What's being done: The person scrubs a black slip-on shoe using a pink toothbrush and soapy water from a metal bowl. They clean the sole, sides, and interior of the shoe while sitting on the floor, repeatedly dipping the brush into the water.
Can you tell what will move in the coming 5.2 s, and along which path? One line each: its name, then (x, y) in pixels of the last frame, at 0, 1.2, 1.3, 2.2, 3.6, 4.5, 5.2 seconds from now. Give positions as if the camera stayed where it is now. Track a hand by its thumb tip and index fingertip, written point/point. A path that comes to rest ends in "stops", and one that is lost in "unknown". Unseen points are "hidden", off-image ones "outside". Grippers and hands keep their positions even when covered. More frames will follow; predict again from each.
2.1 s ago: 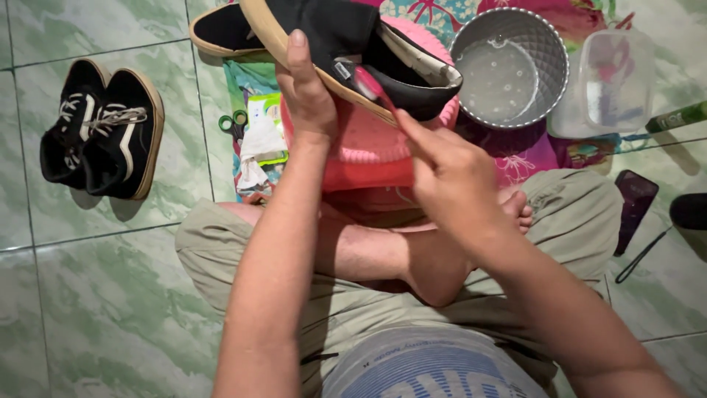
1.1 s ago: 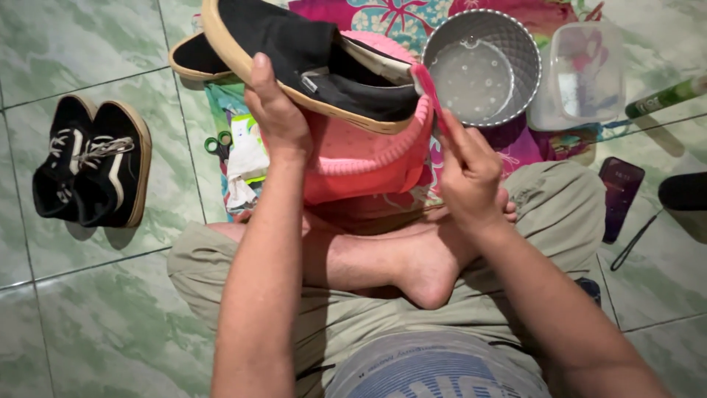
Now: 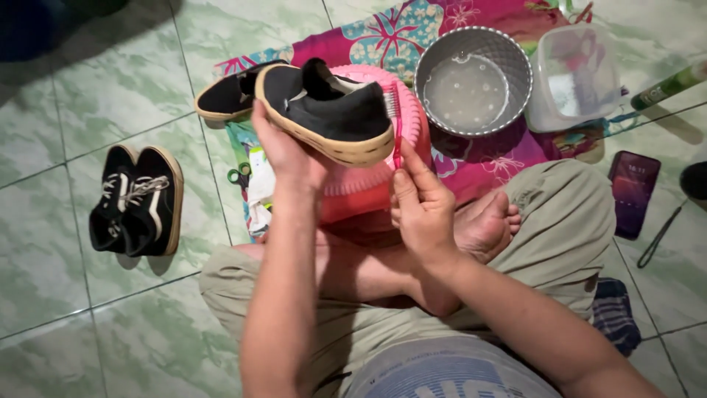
black slip-on shoe: (326, 113) (319, 124) (317, 124) (318, 132) (294, 105) (288, 100) (289, 94)
pink toothbrush: (397, 135) (435, 104) (422, 112) (377, 142) (467, 112) (504, 106) (449, 122)
left hand: (258, 95)/(294, 76) (285, 111)/(329, 91) (286, 108)/(329, 90) (286, 135)/(307, 106) (284, 136)/(308, 107) (268, 118)/(288, 89) (285, 107)/(276, 79)
right hand: (399, 173)/(406, 142) (479, 114)/(469, 104) (462, 125)/(457, 112) (457, 141)/(410, 141) (480, 118)/(477, 122) (510, 128)/(515, 121) (475, 139)/(470, 128)

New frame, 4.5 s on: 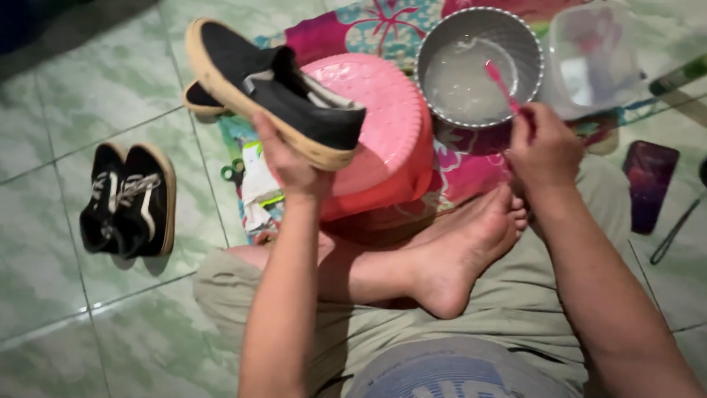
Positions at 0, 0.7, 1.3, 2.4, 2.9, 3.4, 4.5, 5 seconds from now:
black slip-on shoe: (276, 97) (276, 92) (287, 94) (305, 93) (288, 98) (285, 96) (281, 91) (286, 90)
pink toothbrush: (508, 95) (450, 119) (354, 121) (347, 99) (432, 108) (413, 123) (404, 122) (392, 127)
left hand: (255, 118)/(275, 84) (271, 107)/(261, 75) (270, 107)/(258, 77) (286, 108)/(267, 73) (260, 110)/(271, 76) (262, 110)/(271, 75) (253, 108)/(280, 80) (261, 105)/(279, 74)
right hand: (515, 119)/(520, 111) (478, 137)/(473, 125) (432, 126)/(383, 121) (405, 115)/(378, 107) (473, 118)/(449, 121) (448, 135)/(432, 131) (427, 129)/(417, 119) (418, 132)/(409, 124)

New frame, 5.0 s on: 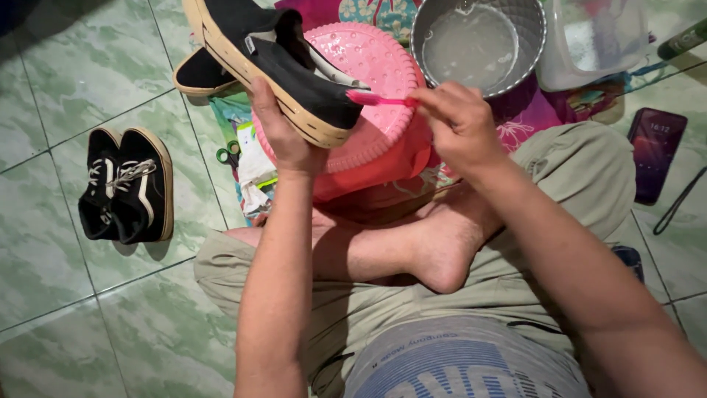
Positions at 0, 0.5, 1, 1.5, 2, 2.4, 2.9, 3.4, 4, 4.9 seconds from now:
black slip-on shoe: (278, 64) (285, 65) (308, 66) (314, 72) (321, 73) (312, 70) (314, 71) (321, 71) (317, 66) (306, 69)
pink toothbrush: (391, 102) (426, 107) (362, 79) (347, 36) (350, 11) (351, 83) (336, 50) (341, 42) (357, 55) (366, 71)
left hand: (253, 81)/(271, 48) (259, 82)/(253, 48) (284, 80)/(262, 54) (291, 82)/(282, 43) (296, 83)/(291, 40) (281, 79)/(295, 48) (285, 82)/(303, 55) (296, 81)/(299, 43) (292, 82)/(291, 42) (276, 83)/(302, 53)
right hand: (418, 107)/(408, 98) (453, 111)/(442, 103) (411, 80)/(391, 79) (403, 38)/(382, 40) (411, 12)/(386, 0) (398, 58)/(381, 66) (382, 39)/(368, 43) (381, 57)/(381, 71) (393, 70)/(402, 95) (406, 91)/(393, 91)

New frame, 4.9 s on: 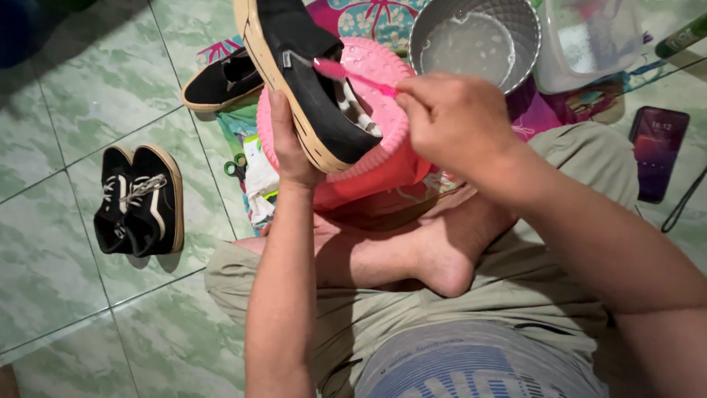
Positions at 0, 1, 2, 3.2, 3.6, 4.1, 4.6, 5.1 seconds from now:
black slip-on shoe: (305, 80) (305, 79) (294, 76) (306, 82) (316, 84) (321, 87) stops
pink toothbrush: (362, 80) (377, 131) (382, 133) (383, 150) (360, 88) (358, 101) (357, 130) (372, 105)
left hand: (276, 94)/(300, 65) (286, 95)/(279, 60) (272, 95)/(280, 62) (278, 92)/(299, 64) (283, 96)/(313, 69) (290, 96)/(310, 65) (290, 96)/(313, 70) (296, 98)/(303, 61)
right hand: (402, 97)/(390, 97) (436, 136)/(409, 128) (418, 148)/(409, 137) (412, 145)/(405, 138) (402, 89)/(396, 95) (410, 87)/(397, 101) (409, 102)/(386, 115) (442, 97)/(410, 105)

